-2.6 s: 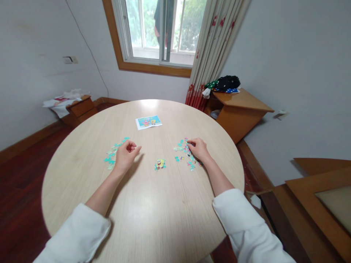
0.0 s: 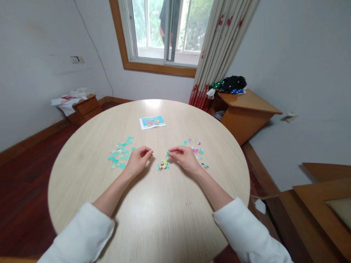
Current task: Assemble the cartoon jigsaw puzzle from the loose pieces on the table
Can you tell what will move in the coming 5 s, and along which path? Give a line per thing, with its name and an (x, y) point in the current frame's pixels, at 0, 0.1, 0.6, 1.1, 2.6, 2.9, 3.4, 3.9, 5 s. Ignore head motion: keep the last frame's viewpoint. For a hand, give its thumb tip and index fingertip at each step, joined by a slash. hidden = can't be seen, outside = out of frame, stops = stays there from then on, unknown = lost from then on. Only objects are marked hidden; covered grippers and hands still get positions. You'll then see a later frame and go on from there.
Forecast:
turquoise and yellow puzzle piece: (168, 153) (166, 154) (163, 156) (162, 156) (160, 157) (159, 157) (162, 159) stops
left hand: (153, 152)/(152, 155) (158, 155)/(158, 157) (164, 158)/(162, 156) (160, 157)/(161, 153) (160, 158)/(160, 156) (160, 157)/(160, 155) (164, 161)/(161, 161) (164, 164)/(164, 157) (164, 160)/(164, 166)
right hand: (169, 154)/(168, 152) (167, 154)/(166, 153) (163, 157)/(165, 157) (163, 158)/(164, 157) (164, 157)/(165, 156) (164, 158)/(164, 156) (162, 160)/(163, 159) (163, 158)/(164, 157) (163, 156)/(162, 158)

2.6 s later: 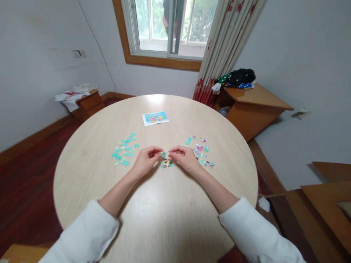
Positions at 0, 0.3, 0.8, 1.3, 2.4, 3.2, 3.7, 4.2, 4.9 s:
left hand: (163, 155)/(164, 153) (163, 154)/(164, 153) (168, 158)/(165, 158) (168, 161)/(168, 154) (168, 158)/(167, 163) (162, 156)/(160, 162) (163, 158)/(161, 165) stops
right hand: (168, 155)/(169, 153) (167, 156)/(167, 153) (166, 157)/(167, 157) (167, 155)/(168, 154) (167, 154)/(166, 156) (170, 153)/(165, 153) (169, 159)/(166, 160) stops

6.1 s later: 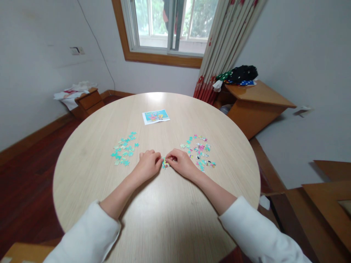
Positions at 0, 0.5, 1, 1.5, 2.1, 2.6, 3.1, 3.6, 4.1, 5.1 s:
right hand: (167, 160)/(166, 161) (167, 160)/(166, 161) (168, 157)/(166, 158) (169, 157)/(166, 158) (182, 145)/(179, 146) (195, 143)/(190, 142) (197, 143)/(193, 143) (205, 143)/(202, 143) (198, 146)/(199, 147) (207, 146)/(207, 145)

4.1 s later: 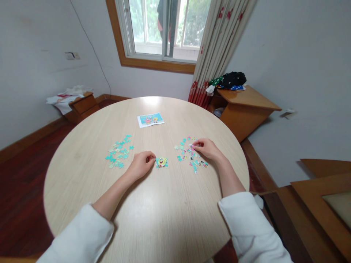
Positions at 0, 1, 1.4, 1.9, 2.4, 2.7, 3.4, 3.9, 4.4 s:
turquoise multicolored puzzle piece: hidden (200, 146) (201, 146) (185, 141) (172, 149) (171, 150) (163, 153) (157, 155) (157, 157)
right hand: (191, 147)/(192, 148) (200, 147)/(200, 147) (200, 147)/(201, 147) (185, 140)/(183, 138) (173, 148)/(168, 147) (172, 149)/(168, 147) (165, 151)/(161, 148) (160, 154)/(156, 152) (162, 155)/(158, 154)

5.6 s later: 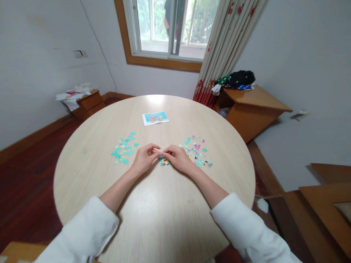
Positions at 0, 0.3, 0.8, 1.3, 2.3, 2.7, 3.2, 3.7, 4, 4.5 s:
turquoise multicolored puzzle piece: (161, 154) (168, 148) (206, 142) (206, 144) hidden hidden hidden hidden hidden hidden
right hand: (163, 154)/(163, 157) (171, 146)/(171, 150) (209, 142)/(210, 147) (208, 144)/(211, 148) (196, 154)/(200, 153) (193, 155)/(196, 154) (202, 165)/(201, 160) (199, 162)/(199, 159) stops

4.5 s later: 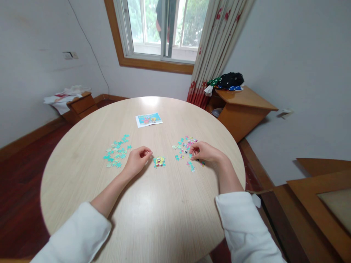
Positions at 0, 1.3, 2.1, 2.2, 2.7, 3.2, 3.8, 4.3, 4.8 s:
pale pink puzzle piece: hidden hidden hidden hidden (186, 144) (185, 145) (184, 147) (183, 148) (160, 156)
left hand: (153, 153)/(151, 156) (153, 154)/(152, 156) (153, 154)/(152, 156) (152, 154)/(152, 156) (152, 151)/(150, 157) (151, 151)/(147, 158) (151, 151)/(148, 158) (151, 151)/(148, 158) (161, 157)/(160, 156)
right hand: (192, 160)/(192, 156) (202, 169)/(205, 163) (199, 158)/(200, 158) (199, 156)/(198, 156) (190, 146)/(186, 146) (188, 146)/(184, 144) (185, 147)/(184, 147) (184, 147)/(184, 148) (161, 158)/(161, 158)

